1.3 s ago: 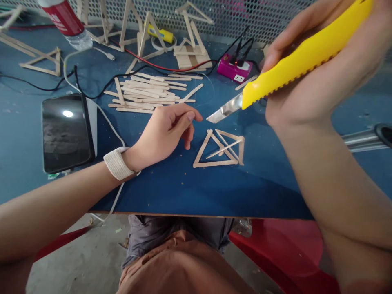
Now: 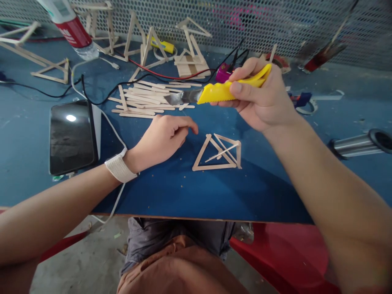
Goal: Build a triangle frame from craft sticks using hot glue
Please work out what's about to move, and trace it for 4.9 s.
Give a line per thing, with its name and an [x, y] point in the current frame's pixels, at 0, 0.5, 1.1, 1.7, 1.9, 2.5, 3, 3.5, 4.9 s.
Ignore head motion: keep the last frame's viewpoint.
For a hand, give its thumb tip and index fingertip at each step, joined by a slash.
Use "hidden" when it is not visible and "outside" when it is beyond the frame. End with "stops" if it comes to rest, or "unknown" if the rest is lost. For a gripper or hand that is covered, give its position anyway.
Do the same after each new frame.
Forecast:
yellow utility knife: [222, 91] [250, 69] [234, 79] [229, 86] [233, 82] [216, 97] [251, 72] [279, 54] [213, 101]
left hand: [180, 130]/[194, 139] [182, 126]/[185, 133] [180, 128]/[187, 135] [176, 126]/[186, 134] [176, 126]/[186, 134] [179, 127]/[179, 137] [176, 124]/[177, 135] [180, 129]/[190, 139] [192, 131]/[202, 132]
right hand: [228, 83]/[233, 81] [262, 51]/[266, 59] [243, 63]/[246, 68] [236, 69]/[242, 75] [237, 66]/[242, 73] [219, 89]/[226, 85] [256, 56]/[266, 52] [287, 38]/[299, 33] [197, 112]/[200, 111]

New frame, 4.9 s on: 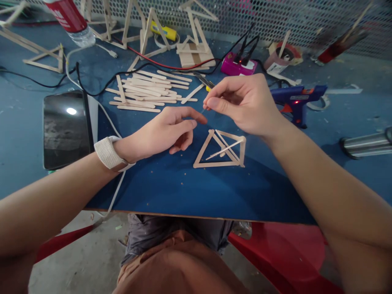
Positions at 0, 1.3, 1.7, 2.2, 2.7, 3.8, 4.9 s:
craft stick triangle frame: [214, 154] [214, 154] [214, 154] [214, 154] [220, 155] [209, 143] [214, 141]
craft stick triangle frame: [235, 145] [235, 145] [235, 145] [235, 145] [232, 143] [223, 124] [216, 130]
left hand: [194, 126]/[204, 127] [173, 93]/[176, 62] [168, 106]/[160, 53] [186, 110]/[198, 82] [215, 142]/[215, 146] [212, 134]/[205, 134] [206, 135]/[204, 137]
right hand: [200, 104]/[202, 104] [232, 63]/[239, 69] [236, 59]/[240, 68] [224, 74]/[224, 82] [224, 86]/[226, 93] [245, 112]/[241, 116] [225, 117]/[228, 120]

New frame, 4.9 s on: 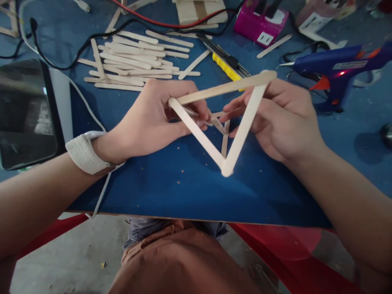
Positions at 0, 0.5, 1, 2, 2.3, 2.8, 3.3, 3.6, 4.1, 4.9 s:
craft stick triangle frame: [219, 131] [222, 116] [248, 113] [221, 133] [221, 133] [221, 132] [215, 121] [215, 125] stops
craft stick triangle frame: [223, 116] [222, 156] [238, 196] [230, 84] [232, 85] [224, 87] [222, 107] [221, 108] [225, 105] [234, 105]
left hand: [208, 123]/[205, 125] [222, 144]/[219, 154] [208, 159]/[225, 170] [213, 116]/[196, 98] [221, 121]/[193, 99] [208, 108]/[206, 106] [205, 115]/[203, 117] [203, 115]/[200, 115] [202, 120]/[201, 113] [204, 111]/[222, 114]
right hand: [236, 95]/[240, 101] [251, 103]/[252, 108] [290, 137]/[286, 131] [252, 93]/[254, 100] [255, 93]/[253, 101] [252, 87]/[251, 98] [229, 110]/[232, 111] [255, 96]/[252, 103] [262, 105]/[261, 108] [259, 106]/[259, 102]

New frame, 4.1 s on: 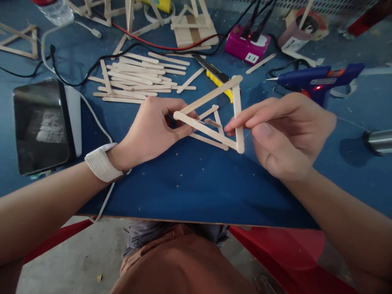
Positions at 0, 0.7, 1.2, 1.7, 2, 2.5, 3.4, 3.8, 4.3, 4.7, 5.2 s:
craft stick triangle frame: [211, 131] [211, 131] [211, 131] [211, 131] [211, 131] [211, 131] [211, 131] [217, 142] [212, 140] [210, 147] [190, 161]
craft stick triangle frame: [218, 115] [228, 115] [230, 111] [228, 110] [227, 109] [233, 112] [219, 105] [225, 114] [224, 109] [229, 107] [213, 128]
left hand: [198, 128]/[197, 123] [199, 122]/[214, 125] [201, 124]/[214, 126] [201, 122]/[227, 121] [201, 123]/[227, 120] [201, 126]/[226, 123] [241, 135]/[247, 140] [246, 123]/[243, 123] [221, 128]/[259, 112] [218, 132]/[266, 115] [201, 152]/[231, 146]

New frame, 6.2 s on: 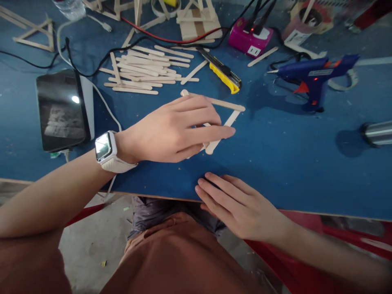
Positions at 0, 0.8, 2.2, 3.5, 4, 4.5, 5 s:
craft stick triangle frame: [214, 118] [211, 120] [218, 118] [212, 116] [220, 111] [235, 110] [241, 111]
left hand: [204, 138]/[233, 143] [217, 138]/[224, 136] [205, 136]/[226, 129] [208, 120]/[202, 122] [208, 122]/[207, 121] [230, 118]/[238, 121] [222, 108]/[234, 118]

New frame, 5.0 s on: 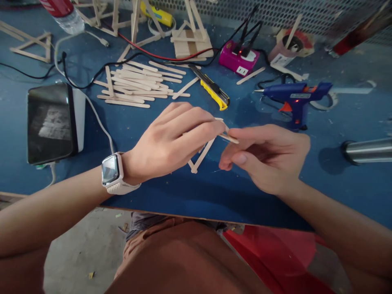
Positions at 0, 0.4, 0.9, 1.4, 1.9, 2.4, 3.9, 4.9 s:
craft stick triangle frame: [222, 133] [223, 132] [213, 135] [208, 130] [200, 122] [187, 123] [188, 127] [191, 134]
left hand: [206, 129]/[219, 136] [214, 137]/[227, 144] [206, 133]/[225, 137] [211, 130]/[214, 130] [220, 131]/[208, 124] [196, 100]/[192, 113] [194, 99]/[185, 111] [188, 99]/[183, 111]
right hand: [226, 154]/[228, 133] [223, 151]/[225, 139] [220, 140]/[221, 136] [210, 133]/[210, 127] [214, 118]/[201, 120] [182, 101]/[192, 103] [185, 114]/[192, 110] [192, 105]/[198, 110]

